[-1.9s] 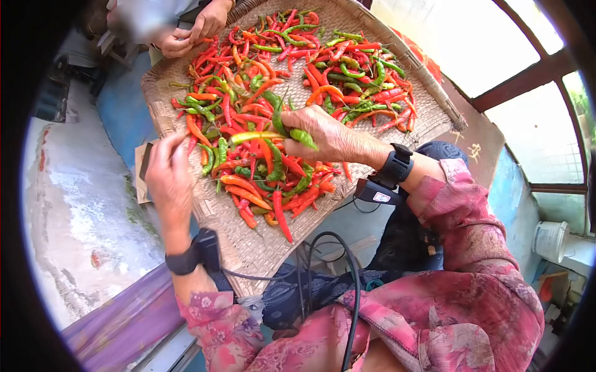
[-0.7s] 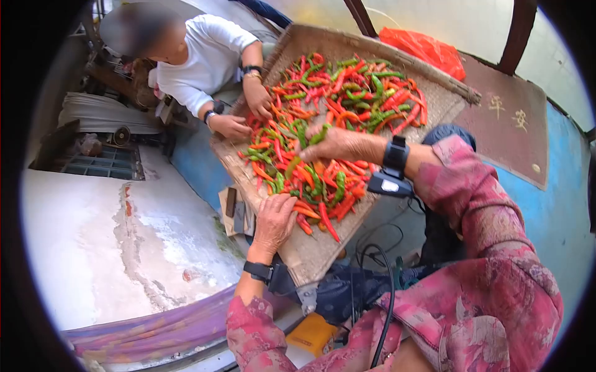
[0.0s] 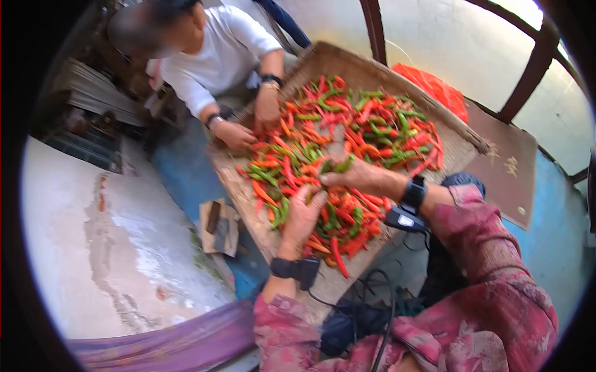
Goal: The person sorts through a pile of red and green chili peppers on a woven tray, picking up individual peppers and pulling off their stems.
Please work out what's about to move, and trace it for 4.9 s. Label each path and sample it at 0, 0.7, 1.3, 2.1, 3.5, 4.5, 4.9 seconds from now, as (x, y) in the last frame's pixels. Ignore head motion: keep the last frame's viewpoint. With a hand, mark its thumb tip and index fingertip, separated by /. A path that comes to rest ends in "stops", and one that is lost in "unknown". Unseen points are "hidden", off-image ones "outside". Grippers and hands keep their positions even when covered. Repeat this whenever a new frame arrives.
yellow-green chili pepper: (311, 194) (289, 189) (290, 190) (318, 197) (308, 211) (308, 212) (313, 203)
wrinkled light green chili pepper: (343, 166) (321, 157) (308, 187) hidden hidden hidden hidden
curved green chili pepper: (326, 168) (294, 181) hidden hidden hidden hidden hidden
small orange chili pepper: hidden hidden hidden hidden (333, 156) (342, 105) hidden
left hand: (325, 192)/(324, 192) (299, 184)/(298, 181) (304, 183)/(305, 184) (326, 194)/(328, 190) (297, 183)/(306, 183) (297, 183)/(309, 184) (290, 181)/(298, 181)
right hand: (322, 181)/(322, 182) (319, 180)/(320, 177) (326, 199)/(333, 194) (321, 190)/(332, 185) (330, 167)/(338, 167) (349, 120)/(341, 128) (320, 217)/(334, 226)

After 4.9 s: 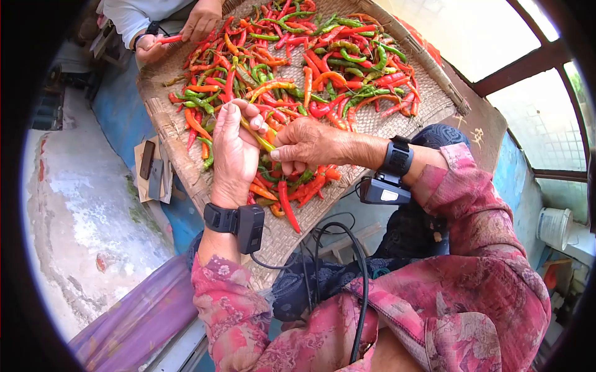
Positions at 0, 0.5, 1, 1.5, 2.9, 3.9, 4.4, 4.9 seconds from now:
yellow-green chili pepper: (258, 138) (350, 18) stops
orange chili pepper: (307, 86) (307, 86) (308, 84) (302, 118) (328, 45) (336, 36) (336, 36) hidden
curved yellow-orange chili pepper: (270, 87) (270, 87) (270, 87) (270, 87) (270, 87) (299, 50) (276, 104) hidden
red chili pepper: hidden hidden (296, 85) (296, 85) (296, 85) (329, 58) (307, 96) (327, 47)
left hand: (229, 105)/(240, 104) (233, 105)/(241, 99) (260, 110)/(266, 104) (300, 131)/(292, 113) (261, 120)/(262, 115) (238, 109)/(234, 100) (276, 112)/(273, 105) (254, 106)/(252, 104)
right hand: (267, 155)/(285, 167) (310, 55)/(311, 74) (310, 93)/(322, 99) (299, 94)/(305, 102) (335, 45)/(335, 34) (312, 62)/(319, 74) (288, 102)/(290, 115) (316, 51)/(314, 57)

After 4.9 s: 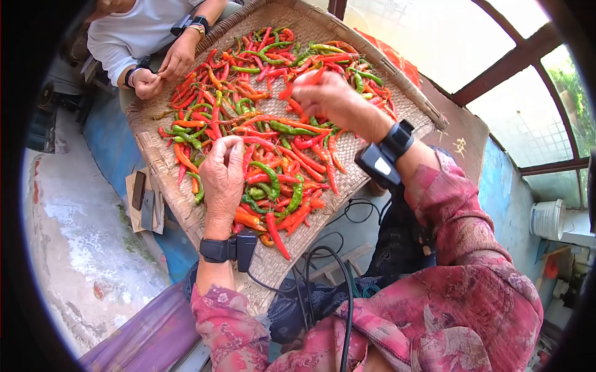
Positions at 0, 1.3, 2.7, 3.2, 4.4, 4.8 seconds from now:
dark green chili pepper: (291, 128) (291, 128) (250, 129) hidden hidden hidden
left hand: (239, 143)/(236, 141) (229, 142)/(232, 138) (214, 147)/(218, 144) (304, 200)/(304, 162) (233, 151)/(226, 147) (231, 151)/(229, 144)
right hand: (293, 87)/(292, 92) (291, 90)/(296, 82) (258, 132)/(269, 133) (304, 97)/(307, 92) (285, 152)/(285, 140) (260, 120)/(266, 123)

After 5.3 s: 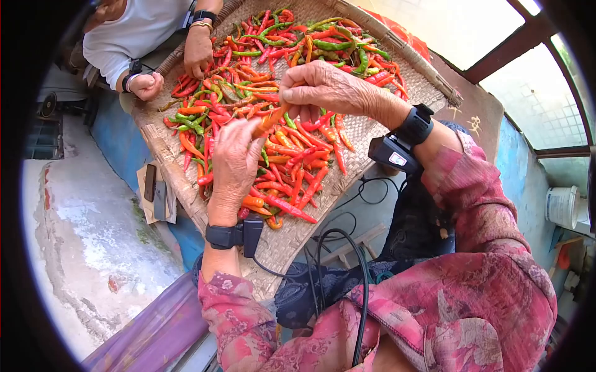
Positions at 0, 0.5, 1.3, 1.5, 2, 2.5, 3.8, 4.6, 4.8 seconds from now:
thick orange chili pepper: (272, 118) (315, 11) hidden hidden hidden hidden hidden hidden hidden
orange-red chili pepper: hidden hidden (315, 123) (315, 123) (310, 111) hidden hidden hidden hidden
long red chili pepper: hidden hidden hidden hidden hidden hidden (263, 130) (296, 63) (298, 62)
left hand: (261, 138)/(252, 112) (254, 133)/(252, 130) (261, 141)/(260, 134) (263, 140)/(262, 134) (268, 144)/(266, 137) (271, 145)/(267, 140) (263, 143)/(257, 115) (262, 139)/(244, 111) (263, 141)/(250, 115)
right hand: (281, 90)/(288, 104) (335, 15)/(332, 13) (321, 57)/(322, 46) (324, 107)/(331, 92) (339, 114)/(326, 110) (299, 77)/(289, 55) (259, 128)/(270, 145) (325, 74)/(330, 72) (304, 96)/(300, 69)

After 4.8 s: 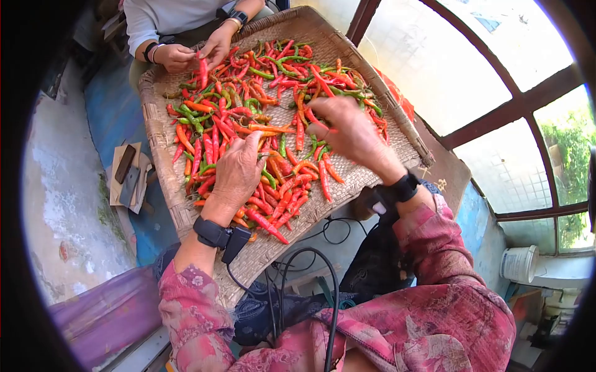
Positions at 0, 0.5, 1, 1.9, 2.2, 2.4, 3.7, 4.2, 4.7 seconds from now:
short yellow-orange chili pepper: hidden hidden hidden (259, 145) (267, 160) (267, 159) (332, 79) hidden hidden
tapered orange chili pepper: hidden hidden hidden hidden hidden hidden (301, 109) (318, 94) (338, 79)
left hand: (262, 157)/(259, 130) (259, 154)/(254, 121) (255, 156)/(254, 149) (269, 149)/(260, 143) (281, 165)/(275, 148) (281, 164)/(273, 144) (247, 140)/(245, 135) (257, 151)/(257, 137) (263, 158)/(262, 150)
right hand: (312, 129)/(315, 105) (285, 143)/(295, 147) (287, 129)/(281, 105) (266, 183)/(263, 149) (267, 154)/(265, 146) (272, 149)/(270, 145) (294, 143)/(296, 140) (329, 97)/(334, 86) (298, 139)/(307, 142)

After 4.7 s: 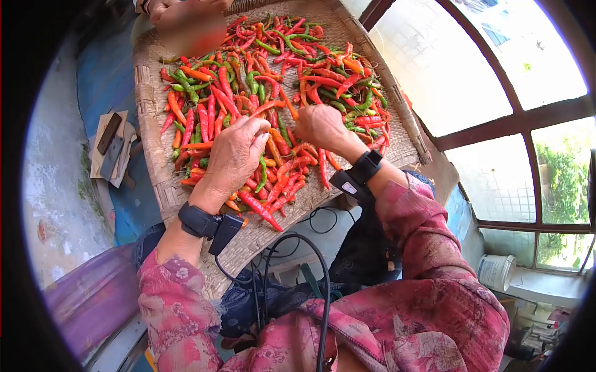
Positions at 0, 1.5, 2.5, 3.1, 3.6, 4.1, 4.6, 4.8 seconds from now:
bunch of orange and red chili peppers: hidden hidden hidden (310, 96) (289, 102) (313, 88) (272, 124) (271, 127)
left hand: (265, 136)/(266, 127) (277, 138)/(273, 114) (262, 128)/(262, 117) (259, 130)/(260, 121) (289, 142)/(268, 111) (267, 141)/(273, 132) (258, 110)/(264, 116) (256, 109)/(259, 113)
right hand: (300, 120)/(309, 124) (283, 111)/(284, 107) (282, 157)/(281, 121) (301, 97)/(303, 96) (286, 88)/(273, 86) (316, 64)/(300, 72) (263, 128)/(266, 142) (266, 134)/(270, 149)

